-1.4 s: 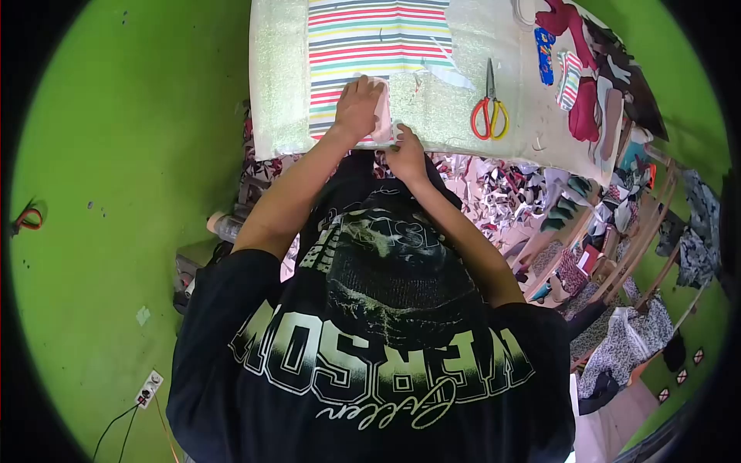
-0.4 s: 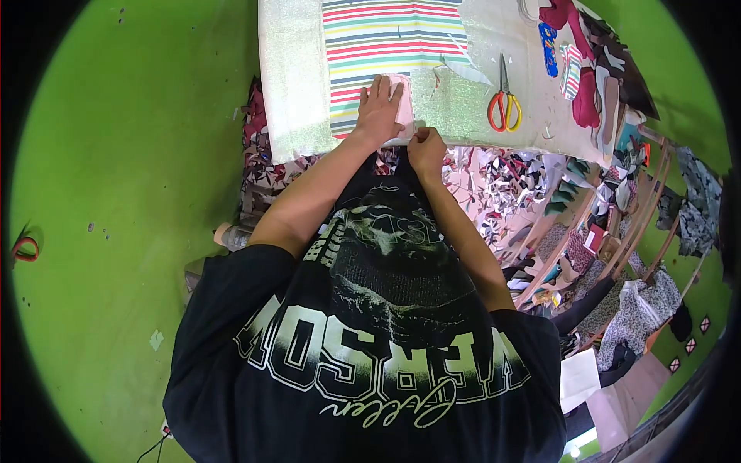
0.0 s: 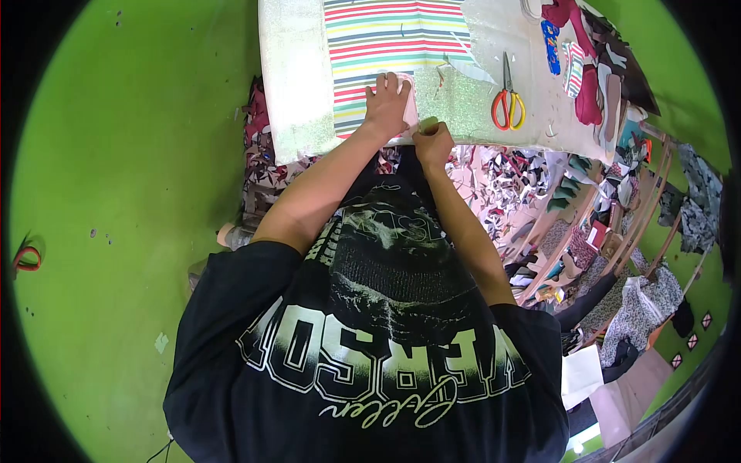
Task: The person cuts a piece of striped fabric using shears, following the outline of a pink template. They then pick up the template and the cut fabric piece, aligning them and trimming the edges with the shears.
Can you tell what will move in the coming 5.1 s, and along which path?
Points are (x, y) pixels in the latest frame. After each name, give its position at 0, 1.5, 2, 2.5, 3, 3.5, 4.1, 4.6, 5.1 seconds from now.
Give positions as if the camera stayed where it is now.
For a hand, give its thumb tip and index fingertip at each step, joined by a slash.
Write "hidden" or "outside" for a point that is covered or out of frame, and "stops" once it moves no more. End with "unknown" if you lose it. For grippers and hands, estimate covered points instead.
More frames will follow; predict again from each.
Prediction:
shears with orange and yellow handles: (507, 93) (507, 93) (507, 93) (506, 90) (514, 86) (454, 79) (455, 83) (441, 81) (442, 81)
left hand: (403, 125)/(404, 83) (404, 137)/(386, 119) (408, 116)/(403, 120) (405, 118)/(399, 125) (405, 119)/(399, 124) (405, 120)/(397, 121) stops
right hand: (419, 132)/(428, 131) (413, 130)/(419, 126) (415, 130)/(421, 126) (502, 110)/(506, 93) (514, 107)/(518, 82) (461, 83)/(461, 87) (461, 89)/(462, 92) (445, 82)/(449, 90) (445, 83)/(452, 92)

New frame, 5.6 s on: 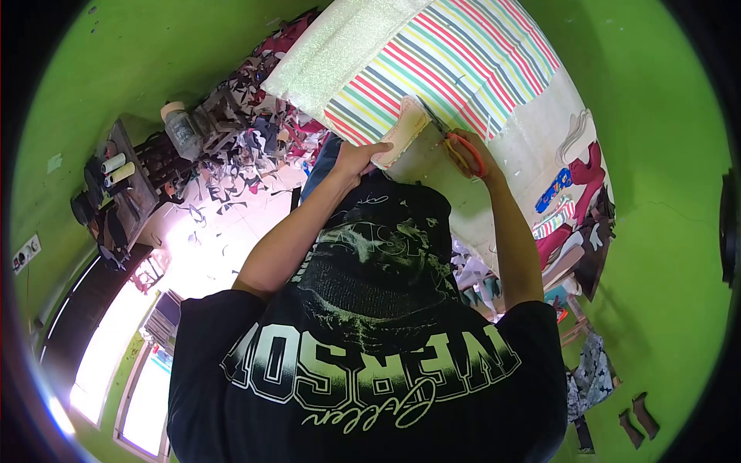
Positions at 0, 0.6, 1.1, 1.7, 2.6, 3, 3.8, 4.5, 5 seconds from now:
shears with orange and yellow handles: (447, 133) (447, 122) (439, 114) (456, 161) (419, 169) (417, 170) (358, 198) (358, 189) (354, 189)
large striped fabric sheet: (440, 68) (440, 68) (440, 68) (440, 68) (440, 68) (439, 82) stops
left hand: (389, 145)/(383, 139) (385, 146)/(379, 137) (380, 147)/(375, 135) (394, 153)/(388, 146) (393, 150)/(382, 150) (369, 149)/(369, 145) stops
right hand: (450, 135)/(449, 150) (448, 121)/(452, 134) (446, 111)/(452, 125) (458, 182)/(446, 171) (392, 164)/(414, 166) (394, 160)/(414, 172) (354, 198)/(351, 196) (354, 185)/(348, 191) (348, 182)/(344, 193)

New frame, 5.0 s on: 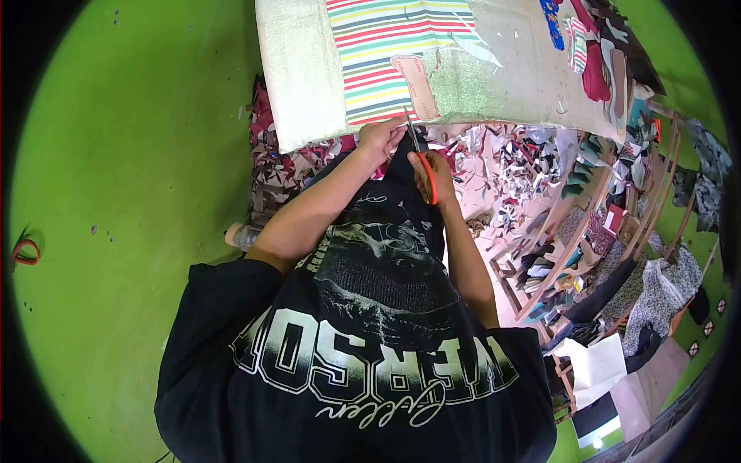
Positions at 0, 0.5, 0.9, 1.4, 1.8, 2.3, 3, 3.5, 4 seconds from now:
shears with orange and yellow handles: (418, 152) (416, 143) (412, 134) (410, 131) (410, 127) (408, 117) (408, 107) (409, 100) (407, 98)
left hand: (403, 118)/(401, 117) (402, 117)/(398, 116) (397, 112)/(391, 111) (397, 113)/(391, 111) (395, 108)/(390, 108) (391, 103)/(387, 106) stops
right hand: (409, 153)/(415, 165) (407, 144)/(413, 159) (406, 134)/(408, 149) (399, 134)/(411, 146) (399, 129)/(410, 140) (397, 115)/(409, 128) (396, 107)/(411, 122) (399, 100)/(414, 112) (396, 95)/(410, 110)

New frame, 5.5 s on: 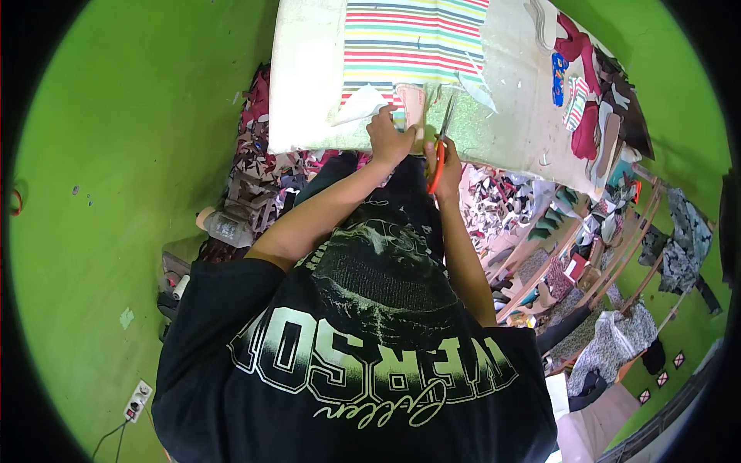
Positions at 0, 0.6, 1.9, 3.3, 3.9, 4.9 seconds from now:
shears with orange and yellow handles: (441, 139) (498, 113) hidden (531, 126) stops
pink insole-shaped template: (412, 115) (436, 114) (524, 79) (554, 82) (558, 80) (568, 80)
small striped fabric piece: (399, 116) (421, 106) (538, 81) (559, 65) (563, 65) (569, 65)
left hand: (419, 128)/(394, 104) (435, 117)/(405, 102) (530, 52)/(527, 45) (530, 36)/(528, 41) (531, 37)/(531, 49) (530, 40)/(531, 47)
right hand: (426, 142)/(433, 141) (492, 121)/(507, 112) (522, 109)/(521, 100) (587, 97)/(570, 94) (593, 96)/(574, 96) (581, 104)/(581, 97)

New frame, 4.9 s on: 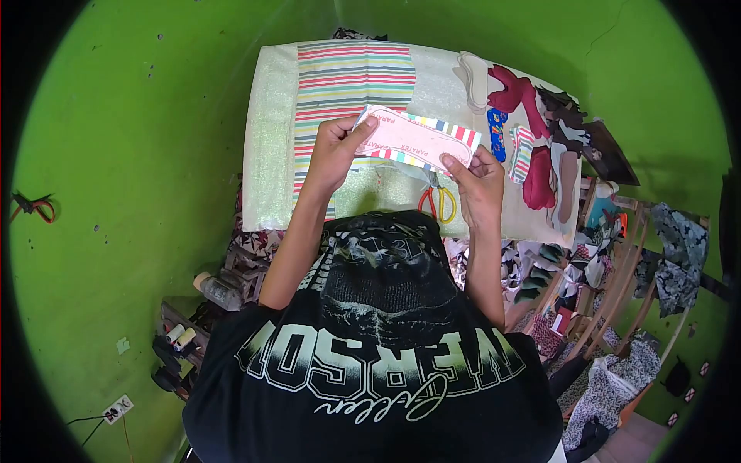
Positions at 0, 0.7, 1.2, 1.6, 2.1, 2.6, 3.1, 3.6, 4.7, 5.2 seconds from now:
shears with orange and yellow handles: (435, 189) (435, 189) (435, 189) (435, 189) (435, 189) (435, 189) (433, 186) (443, 194) (428, 215) (425, 212)
pink insole-shaped template: (416, 140) (414, 141) (412, 141) (420, 164) (412, 165) (406, 160) (349, 115) (350, 103) (386, 121) (378, 118)
small striped fabric piece: (424, 124) (422, 124) (421, 124) (410, 139) (398, 140) (386, 143) (339, 102) (319, 95) (355, 109) (351, 108)
left hand: (372, 119)/(385, 122) (373, 127)/(380, 112) (376, 130)/(382, 112) (394, 182)/(411, 152) (416, 177)/(419, 145) (411, 190)/(411, 146) (339, 130)/(356, 119) (376, 134)/(353, 84) (401, 168)/(386, 97) (397, 160)/(380, 97)
right hand: (446, 156)/(452, 148) (447, 157)/(454, 150) (446, 155)/(453, 148) (446, 133)/(452, 130) (431, 130)/(437, 120) (436, 123)/(441, 113) (432, 204)/(440, 187) (435, 205)/(446, 198) (454, 254)/(409, 208) (434, 259)/(419, 206)

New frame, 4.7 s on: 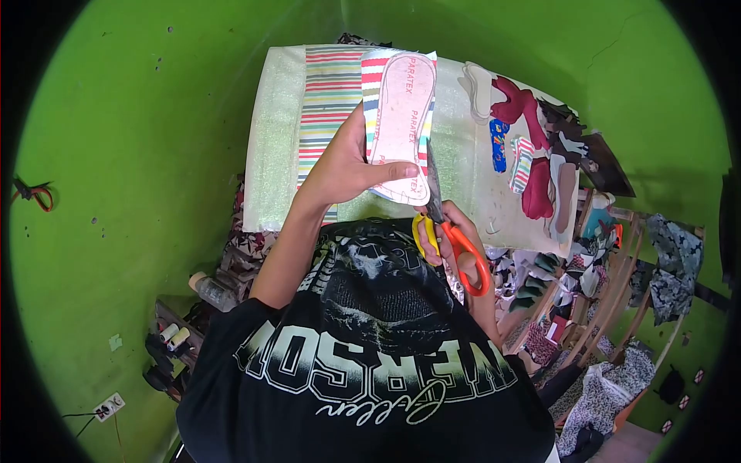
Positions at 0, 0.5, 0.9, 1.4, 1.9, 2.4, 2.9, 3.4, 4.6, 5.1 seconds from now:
shears with orange and yellow handles: (439, 220) (435, 217) (432, 214) (429, 208) (425, 206) (427, 208) (428, 218) (432, 218) (471, 176) (462, 183)
pink insole-shaped template: (402, 127) (394, 124) (395, 123) (396, 125) (397, 129) (403, 135) (411, 141) (411, 140) (397, 141) (390, 147)
small striped fabric piece: (373, 113) (368, 112) (369, 111) (370, 116) (372, 121) (376, 126) (383, 127) (382, 126) (367, 127) (357, 127)
left hand: (416, 173)/(402, 104) (412, 166)/(396, 104) (413, 160)/(396, 102) (412, 161)/(399, 112) (414, 162)/(403, 117) (419, 165)/(408, 128) (424, 174)/(415, 135) (430, 172)/(415, 138) (406, 148)/(401, 134) (384, 125)/(389, 120)
right hand: (466, 257)/(419, 212) (446, 262)/(428, 211) (426, 253)/(428, 215) (419, 245)/(425, 206) (414, 226)/(422, 208) (407, 215)/(419, 201) (427, 219)/(416, 194) (411, 207)/(419, 191) (426, 184)/(452, 167) (415, 196)/(441, 173)

